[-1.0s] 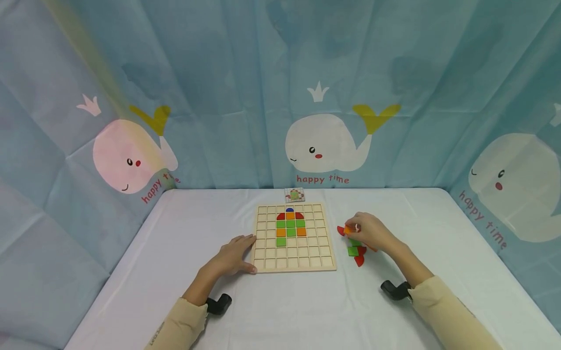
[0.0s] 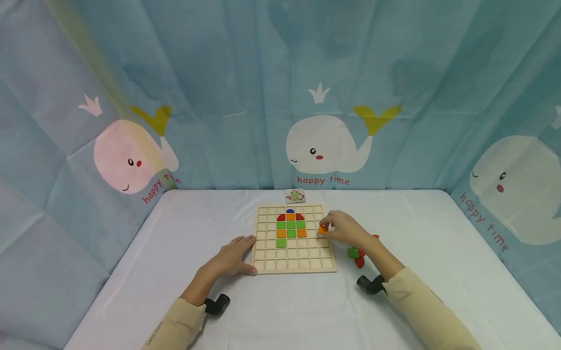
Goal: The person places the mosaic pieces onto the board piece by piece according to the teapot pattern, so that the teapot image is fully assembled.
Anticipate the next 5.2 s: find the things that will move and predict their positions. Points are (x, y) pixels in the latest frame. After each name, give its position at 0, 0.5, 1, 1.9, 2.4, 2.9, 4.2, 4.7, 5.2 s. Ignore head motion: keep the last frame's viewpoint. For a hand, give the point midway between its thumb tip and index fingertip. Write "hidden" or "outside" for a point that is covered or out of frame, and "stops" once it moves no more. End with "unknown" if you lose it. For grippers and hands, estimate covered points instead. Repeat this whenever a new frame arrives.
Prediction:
orange square tile: (323, 229) (302, 232) (292, 239) stops
right hand: (316, 233) (295, 238) (285, 244) (284, 245) (298, 241) (316, 240) (346, 260) stops

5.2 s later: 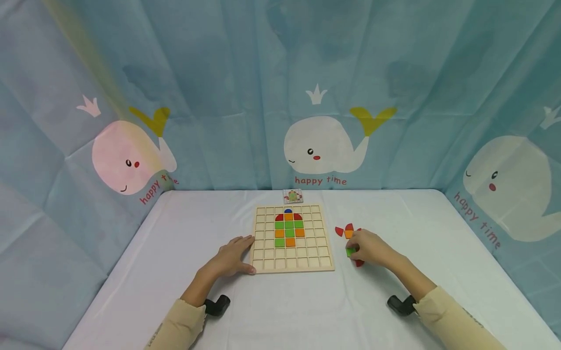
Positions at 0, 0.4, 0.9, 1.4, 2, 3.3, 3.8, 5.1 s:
green square tile: (350, 251) (343, 246) (322, 240) (306, 239) (300, 240) stops
right hand: (345, 258) (336, 252) (315, 244) (298, 244) (292, 245) (318, 235) (335, 237) (343, 240)

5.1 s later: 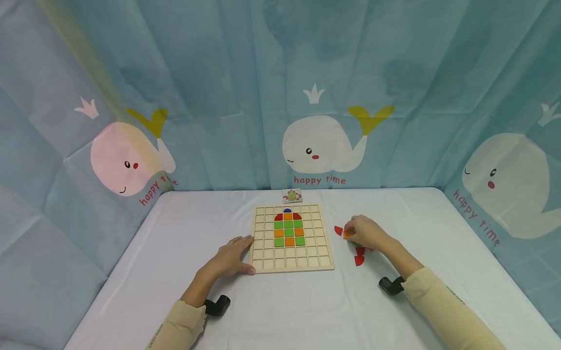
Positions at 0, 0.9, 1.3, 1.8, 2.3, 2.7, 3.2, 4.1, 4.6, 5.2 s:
orange square tile: (347, 234) (344, 234) (337, 234) (327, 232) (317, 233) (307, 235) (293, 241) (280, 250) stops
right hand: (342, 239) (338, 237) (331, 236) (321, 236) (311, 236) (300, 240) (286, 245) (270, 255) (271, 256) (285, 249)

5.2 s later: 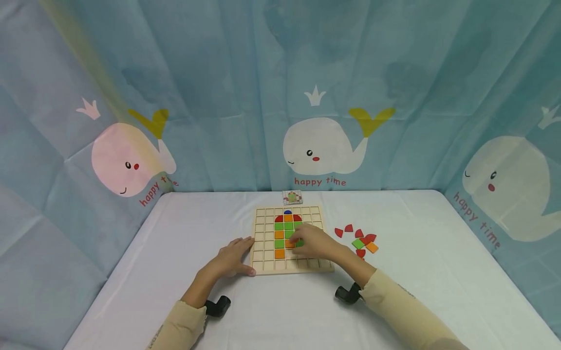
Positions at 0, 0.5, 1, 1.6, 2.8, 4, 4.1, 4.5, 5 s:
green square tile: (358, 244) hidden hidden hidden (355, 243) (346, 239) (342, 239) (333, 237) (317, 239)
right hand: (286, 250) (306, 246) (327, 244) (344, 245) (349, 248) (340, 242) (337, 241) (325, 240) (309, 243)

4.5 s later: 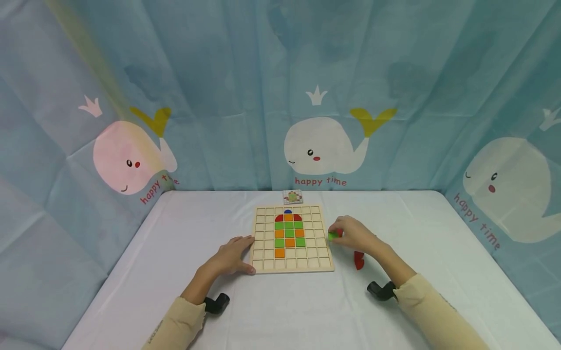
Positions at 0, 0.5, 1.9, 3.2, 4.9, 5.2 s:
green square tile: (333, 236) (317, 239) (290, 248) stops
right hand: (325, 240) (309, 243) (281, 255) (302, 249) (356, 253) (364, 257)

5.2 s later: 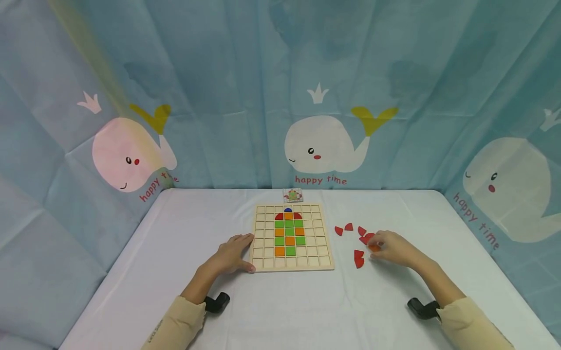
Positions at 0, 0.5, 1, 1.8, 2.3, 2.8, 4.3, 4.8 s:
orange square tile: (373, 247) (378, 250) (377, 250) (373, 247) (362, 242) (351, 235) (306, 242) (302, 247)
right hand: (364, 256) (370, 256) (372, 257) (367, 254) (355, 247) (343, 239) (298, 249) (292, 253)

